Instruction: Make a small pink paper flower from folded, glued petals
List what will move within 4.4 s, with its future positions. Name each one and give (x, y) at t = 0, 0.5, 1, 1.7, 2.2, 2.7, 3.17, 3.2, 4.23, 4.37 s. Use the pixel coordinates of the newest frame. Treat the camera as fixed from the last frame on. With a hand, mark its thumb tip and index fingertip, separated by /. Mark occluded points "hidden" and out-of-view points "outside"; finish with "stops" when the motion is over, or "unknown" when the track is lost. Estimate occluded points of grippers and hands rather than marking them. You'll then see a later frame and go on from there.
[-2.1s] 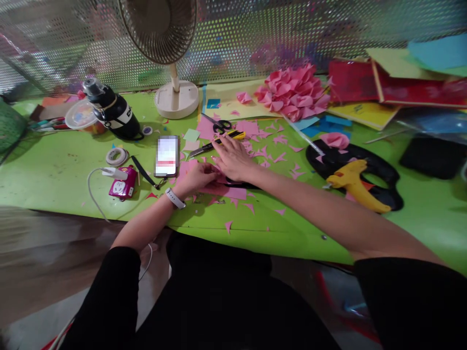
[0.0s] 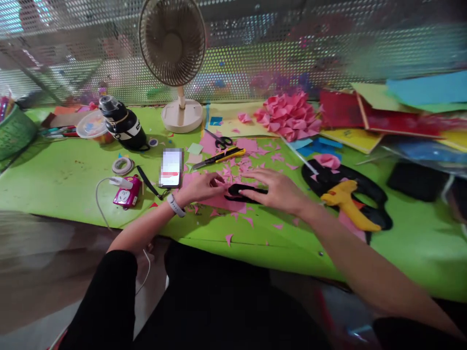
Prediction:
black stapler: (246, 193) (267, 171) (269, 139) (273, 144) stops
left hand: (225, 187)/(224, 185) (221, 181)/(221, 174) (220, 176)/(223, 168) (222, 175)/(223, 169) (222, 177)/(221, 169) (221, 177)/(220, 168) (223, 179)/(223, 170) (223, 180)/(223, 170) (229, 189)/(227, 176) (227, 187)/(226, 174)
right hand: (242, 190)/(239, 178) (263, 171)/(255, 156) (253, 152)/(253, 141) (232, 180)/(227, 169) (229, 179)/(233, 173) (231, 179)/(230, 177) (230, 183)/(232, 179) (230, 183)/(232, 179) (229, 186)/(223, 179) (232, 183)/(227, 179)

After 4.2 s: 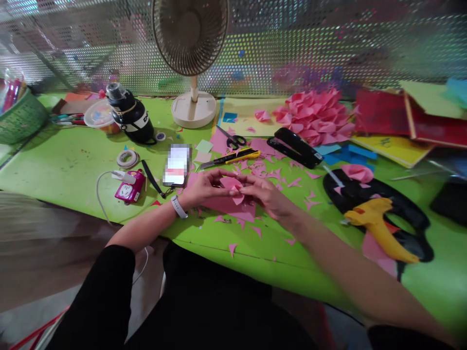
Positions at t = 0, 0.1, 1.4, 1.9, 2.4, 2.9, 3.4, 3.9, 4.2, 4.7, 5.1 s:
small folded pink paper flower: (233, 189) (232, 188) (236, 180) (232, 180) (231, 179) (233, 181) (233, 180) (232, 180) (231, 180) (234, 181) (237, 183)
left hand: (237, 195)/(236, 179) (235, 192)/(234, 176) (227, 181)/(233, 174) (226, 180)/(228, 175) (229, 181)/(230, 174) (231, 183)/(231, 174) (228, 174)/(231, 172) (227, 176)/(230, 169) (227, 177)/(230, 170) (226, 178)/(232, 172) (232, 186)/(233, 179)
right hand: (237, 190)/(231, 182) (241, 188)/(236, 182) (239, 186)/(239, 172) (237, 183)/(244, 175) (237, 183)/(239, 179) (238, 185)/(233, 183) (239, 185)/(232, 182) (236, 187)/(228, 177) (236, 188)/(229, 178) (242, 179)/(239, 178) (237, 187)/(235, 183)

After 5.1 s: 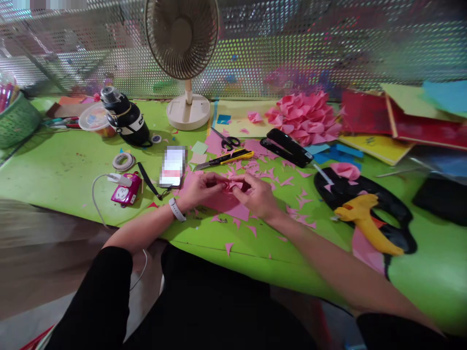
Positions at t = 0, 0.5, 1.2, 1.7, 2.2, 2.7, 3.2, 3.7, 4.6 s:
left hand: (227, 187)/(228, 180) (221, 176)/(225, 168) (222, 177)/(226, 171) (222, 179)/(226, 172) (222, 179)/(226, 174) (221, 179)/(224, 175) (224, 182)/(228, 177) (223, 185)/(230, 180) (220, 189)/(226, 183)
right hand: (232, 187)/(230, 183) (236, 180)/(236, 176) (236, 180)/(236, 176) (236, 180)/(236, 177) (242, 179)/(235, 177) (241, 180)/(235, 176) (236, 185)/(228, 179) (236, 186)/(228, 184) (230, 188)/(225, 186)

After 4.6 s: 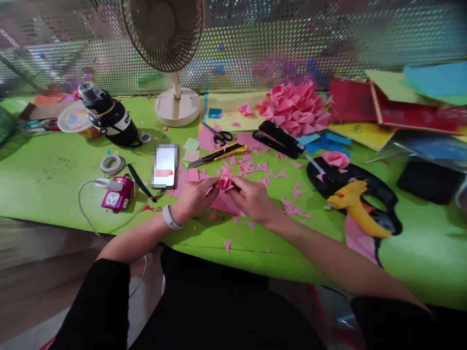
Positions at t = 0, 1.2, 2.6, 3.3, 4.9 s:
left hand: (215, 187)/(221, 180) (217, 178)/(216, 179) (223, 187)/(227, 179) (223, 184)/(225, 179) (219, 192)/(225, 186)
right hand: (226, 186)/(219, 184) (227, 177)/(228, 180) (232, 184)/(226, 186) (230, 186)/(228, 184) (226, 189)/(226, 186)

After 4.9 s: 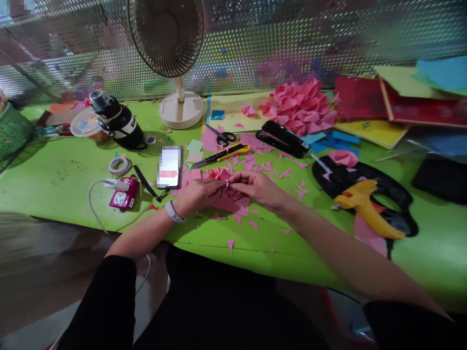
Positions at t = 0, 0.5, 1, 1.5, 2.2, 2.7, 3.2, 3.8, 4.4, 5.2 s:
left hand: (222, 191)/(228, 185) (224, 189)/(226, 182) (225, 188)/(231, 180) (227, 189)/(227, 179) (229, 192)/(229, 183) (228, 191)/(229, 184) (229, 188)/(230, 183) (227, 183)/(227, 178) (230, 188)/(230, 185) (217, 172)/(217, 169)
right hand: (229, 188)/(229, 185) (229, 189)/(229, 181) (230, 185)/(230, 172) (231, 180)/(230, 175) (228, 184)/(229, 182) (228, 185)/(228, 186) (228, 182)/(228, 185) (231, 177)/(232, 178) (227, 182)/(231, 184) (274, 157)/(270, 160)

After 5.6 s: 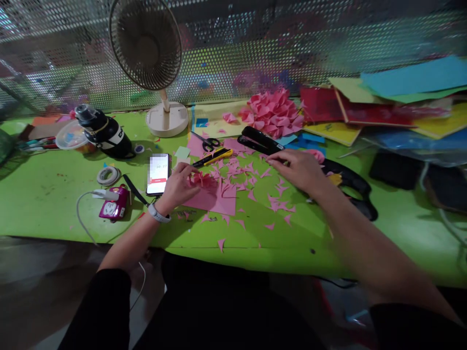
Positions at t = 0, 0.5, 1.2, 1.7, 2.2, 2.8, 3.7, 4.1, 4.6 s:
small folded pink paper flower: (204, 180) (207, 177) (212, 180) (214, 182) (212, 182) (215, 180) (211, 179) stops
yellow hot glue gun: (335, 180) (335, 180) (335, 180) (335, 180) (335, 180) (334, 191) (293, 186) (217, 184) (222, 183)
left hand: (196, 186)/(199, 175) (197, 180)/(198, 180) (204, 184)/(203, 185) (206, 183)/(202, 188) (212, 185)/(208, 185) (210, 183)/(205, 181) (206, 180)/(202, 183) stops
right hand: (270, 160)/(268, 161) (258, 146)/(259, 140) (214, 189)/(213, 184) (210, 189)/(209, 180) (217, 182)/(218, 184) (333, 203)/(342, 197) (274, 196)/(277, 194) (222, 198)/(225, 196) (224, 199)/(230, 198)

